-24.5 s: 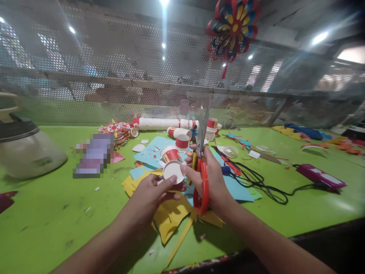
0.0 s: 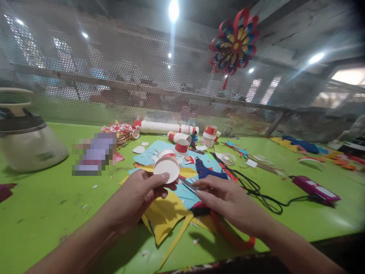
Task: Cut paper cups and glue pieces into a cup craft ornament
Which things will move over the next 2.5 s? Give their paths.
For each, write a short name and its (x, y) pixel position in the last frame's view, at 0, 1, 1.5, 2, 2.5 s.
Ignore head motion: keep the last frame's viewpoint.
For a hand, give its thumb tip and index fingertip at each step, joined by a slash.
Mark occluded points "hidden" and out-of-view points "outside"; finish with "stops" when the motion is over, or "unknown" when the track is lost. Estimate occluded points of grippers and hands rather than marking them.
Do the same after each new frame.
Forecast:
scissors with red and yellow handles: (212, 205) (226, 205) stops
left hand: (173, 175)/(178, 178) (174, 180)/(180, 187) (176, 181)/(181, 188) (177, 182)/(181, 187) (177, 181)/(183, 183)
right hand: (198, 194)/(193, 192) (181, 193)/(181, 200) stops

